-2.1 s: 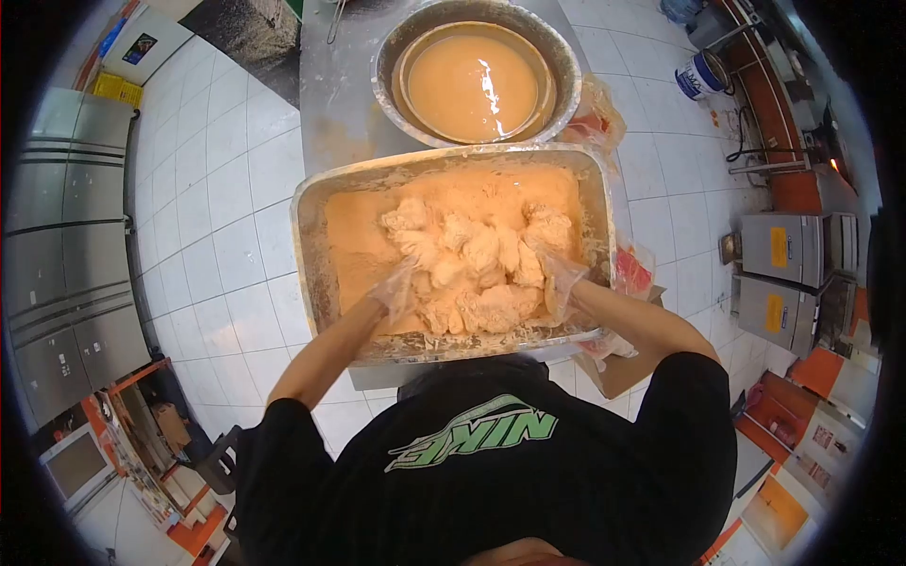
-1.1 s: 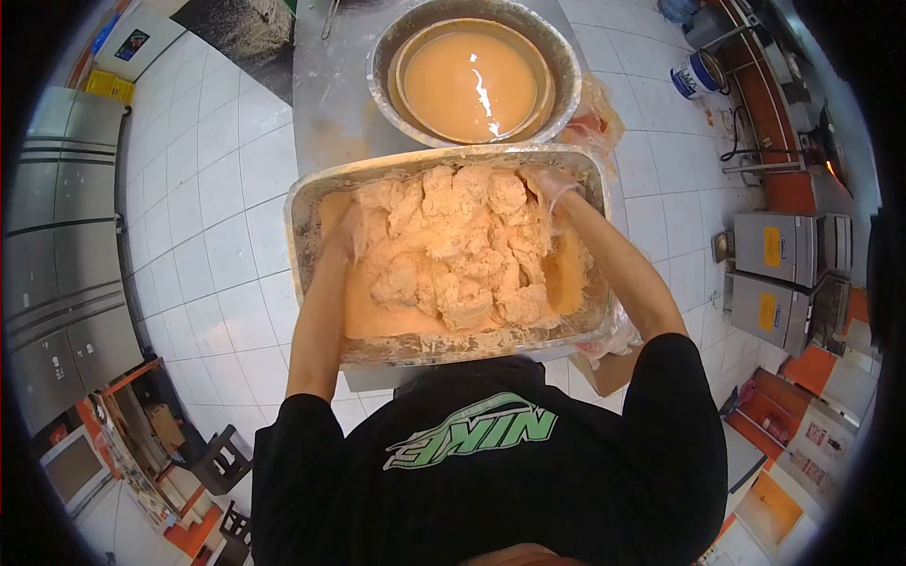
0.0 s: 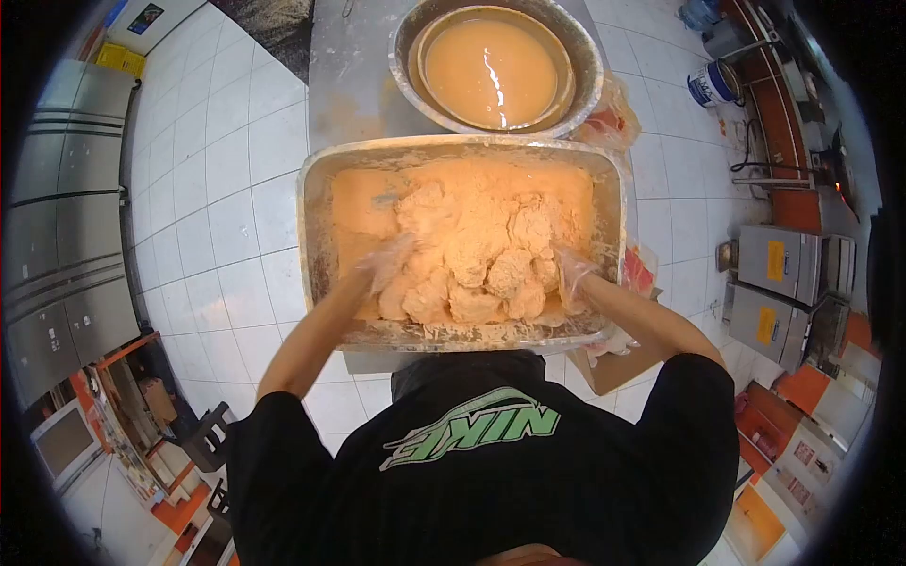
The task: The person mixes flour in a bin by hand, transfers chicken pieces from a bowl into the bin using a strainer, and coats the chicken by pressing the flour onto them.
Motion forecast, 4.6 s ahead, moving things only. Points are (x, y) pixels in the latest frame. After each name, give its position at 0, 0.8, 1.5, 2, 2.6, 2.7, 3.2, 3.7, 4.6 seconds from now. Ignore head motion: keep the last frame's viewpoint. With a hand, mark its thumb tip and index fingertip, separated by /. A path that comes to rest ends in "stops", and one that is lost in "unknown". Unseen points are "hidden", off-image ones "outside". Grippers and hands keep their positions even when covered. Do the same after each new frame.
pile of flour-coated chicken pieces: (474, 262) (454, 245) (468, 228) (469, 258) (481, 239) (479, 238) (448, 237) (493, 247) (471, 275)
left hand: (409, 234)/(418, 239) (379, 206)/(386, 208) (420, 174)/(434, 172) (371, 246)/(381, 247) (437, 227)/(451, 227) (438, 225)/(450, 221) (369, 186)/(378, 186) (478, 218)/(488, 206) (487, 316)/(494, 301)
right hand: (548, 241)/(538, 252) (537, 194)/(531, 182) (507, 198)/(509, 195) (562, 245)/(557, 244) (525, 220)/(517, 219) (518, 235)/(518, 215) (545, 174)/(554, 176) (520, 186)/(532, 189) (520, 241)/(556, 217)

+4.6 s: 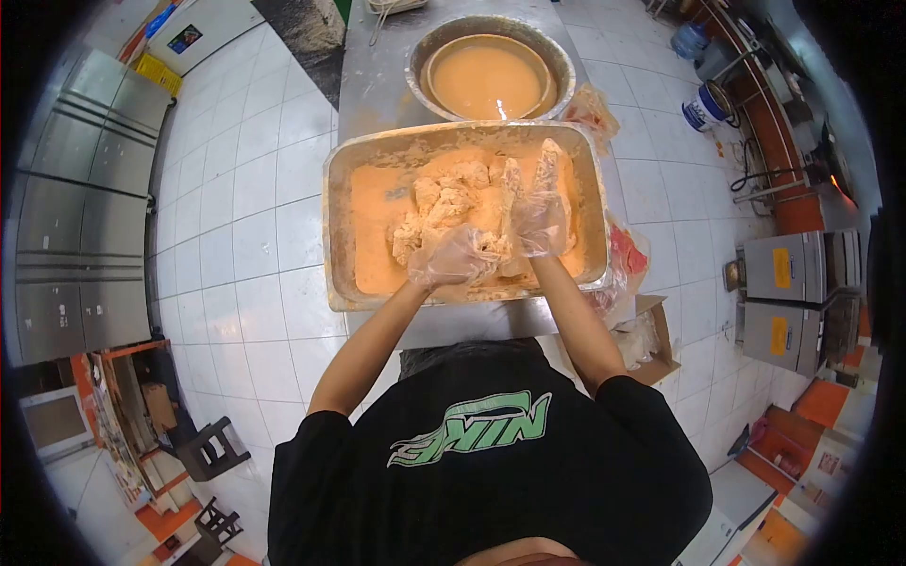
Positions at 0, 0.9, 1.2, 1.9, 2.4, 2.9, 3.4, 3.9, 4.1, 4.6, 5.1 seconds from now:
pile of flour-coated chicken pieces: (464, 215) (465, 247) (465, 247) (476, 219) (470, 213) (459, 207) (466, 204) (462, 215) (467, 213) (467, 193) (469, 209)
left hand: (481, 260)/(487, 247) (375, 271)/(367, 262) (378, 271)/(371, 267) (400, 210)/(399, 210) (443, 215)/(453, 213) (391, 173)/(389, 170) (440, 202)/(444, 197) (405, 204)/(400, 209) (432, 205)/(431, 210) (436, 186)/(436, 173) (418, 174)/(420, 175)
right hand: (503, 184)/(530, 159) (571, 248)/(556, 239) (583, 276)/(570, 270) (535, 223)/(534, 236) (491, 212)/(494, 209) (525, 161)/(534, 164) (487, 184)/(492, 171) (538, 210)/(542, 216) (524, 202)/(513, 199) (494, 190)/(497, 164) (512, 162)/(519, 163)

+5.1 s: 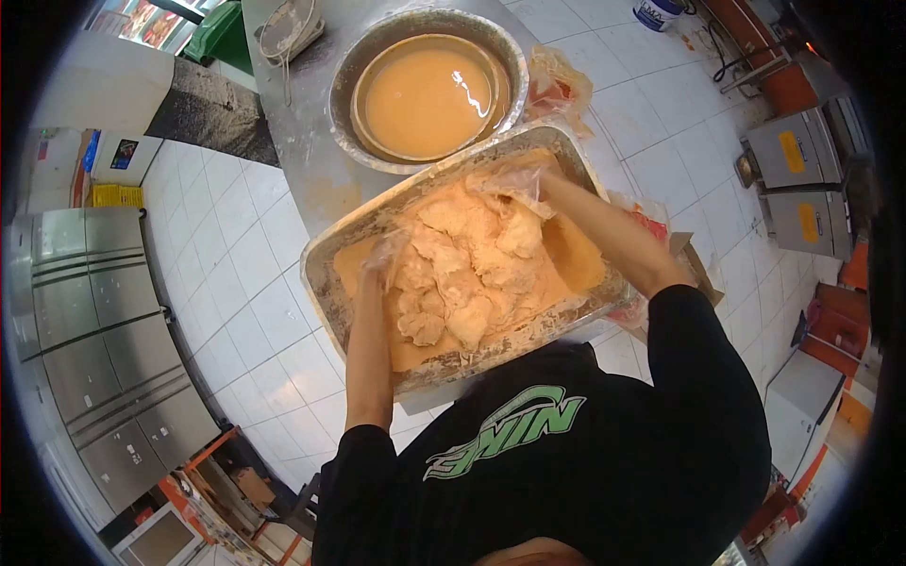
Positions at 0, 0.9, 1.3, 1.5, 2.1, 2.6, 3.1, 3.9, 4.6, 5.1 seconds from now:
left hand: (397, 237)/(400, 232) (398, 265)/(400, 258) (434, 234)/(434, 219) (440, 249)/(420, 214) (421, 268)/(431, 262) (443, 282)/(435, 266) (421, 320)/(425, 315) (409, 318)/(409, 309) (476, 303)/(471, 283) (368, 293)/(364, 289)
right hand: (490, 191)/(497, 182) (518, 214)/(528, 196) (497, 232)/(495, 223) (486, 251)/(483, 213) (497, 243)/(491, 249) (488, 266)/(473, 234) (526, 274)/(510, 270) (523, 292)/(510, 248) (500, 256)/(488, 232) (571, 252)/(571, 240)

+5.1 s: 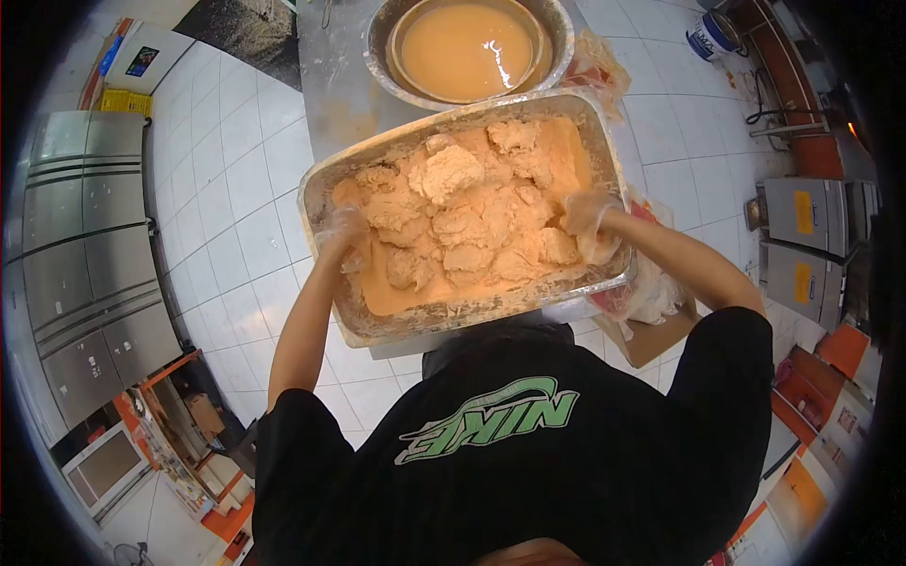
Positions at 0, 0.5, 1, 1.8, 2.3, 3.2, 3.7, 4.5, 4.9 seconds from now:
left hand: (360, 223)/(357, 219) (450, 259)/(457, 268) (440, 252)/(439, 236) (459, 265)/(463, 257) (401, 271)/(405, 258) (422, 252)/(426, 238) (405, 209)/(413, 208) (369, 204)/(362, 192) (428, 197)/(427, 195)
right hand: (575, 226)/(576, 215) (519, 247)/(510, 248) (514, 262)/(510, 236) (509, 241)/(493, 245) (557, 244)/(554, 226) (530, 245)/(527, 233) (484, 196)/(476, 208) (551, 194)/(558, 193) (492, 194)/(475, 185)

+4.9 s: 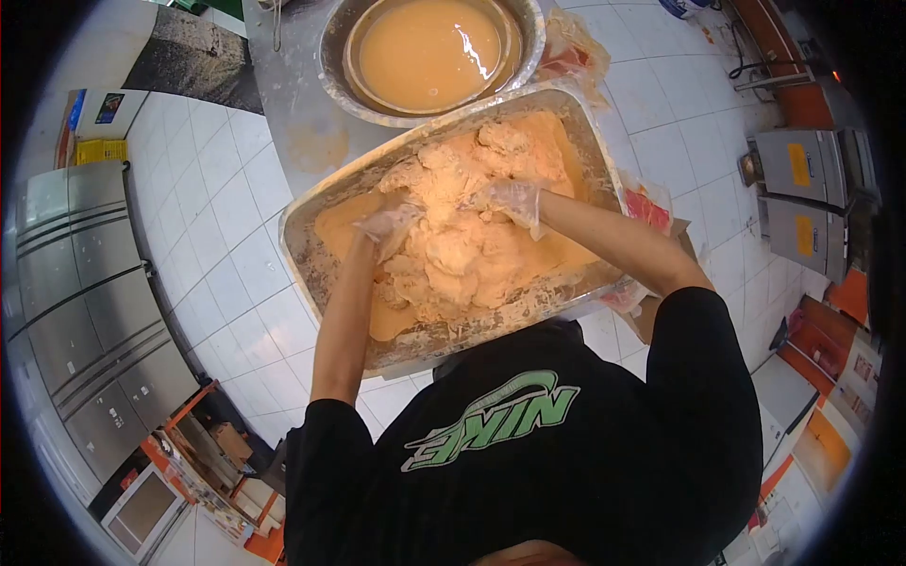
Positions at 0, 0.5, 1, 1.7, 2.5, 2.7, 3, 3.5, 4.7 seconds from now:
pile of flour-coated chicken pieces: (453, 219) (446, 235) (455, 223) (460, 251) (458, 256) (457, 267) (448, 260) (463, 246) (453, 243)
left hand: (413, 216)/(412, 212) (383, 246)/(376, 255) (399, 199)/(401, 196) (377, 238)/(373, 235) (423, 243)/(424, 232) (394, 262)/(392, 254) (373, 256)/(362, 249) (417, 221)/(415, 211) (383, 221)/(380, 202)
right hand: (477, 209)/(459, 200) (468, 239)/(460, 191) (493, 152)/(484, 167) (502, 185)/(506, 163) (457, 236)/(437, 211) (477, 259)/(450, 215) (442, 246)/(428, 206) (458, 190)/(465, 183) (454, 209)/(436, 173)

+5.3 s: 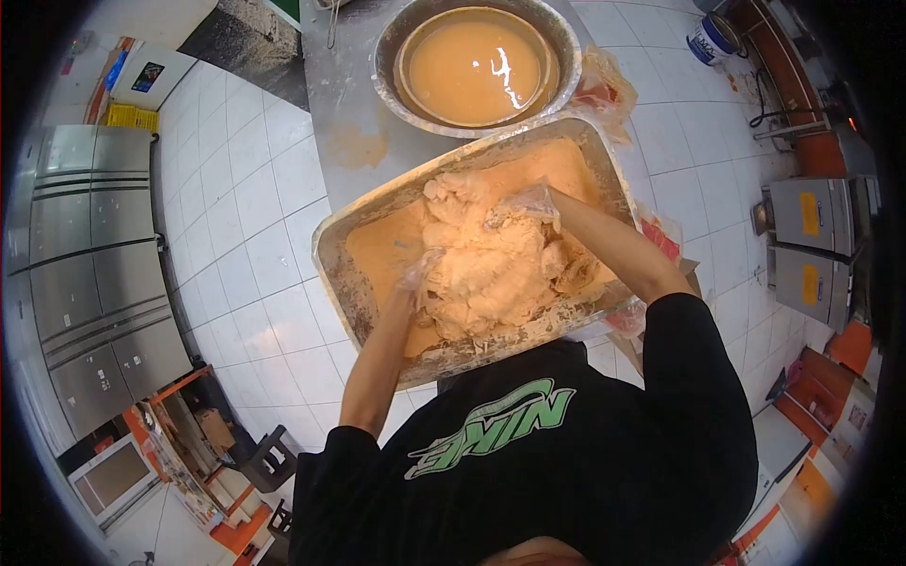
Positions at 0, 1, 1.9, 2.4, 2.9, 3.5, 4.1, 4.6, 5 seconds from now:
pile of flour-coated chicken pieces: (484, 255) (488, 266) (489, 274) (495, 257) (492, 245) (484, 244) (482, 229) (480, 239) (479, 228)
left hand: (430, 252)/(445, 253) (425, 285)/(435, 284) (430, 299)/(426, 287) (466, 301)/(476, 299) (486, 280)/(478, 262) (437, 271)/(443, 264) (461, 250)/(462, 234) (440, 281)/(450, 279) (473, 264)/(471, 246)
right hand: (498, 220)/(495, 221) (529, 253)/(534, 250) (558, 264)/(550, 225) (549, 263)/(540, 263) (524, 261)/(524, 245) (532, 232)/(524, 239) (506, 227)/(505, 211) (524, 255)/(518, 264) (505, 245)/(501, 250)

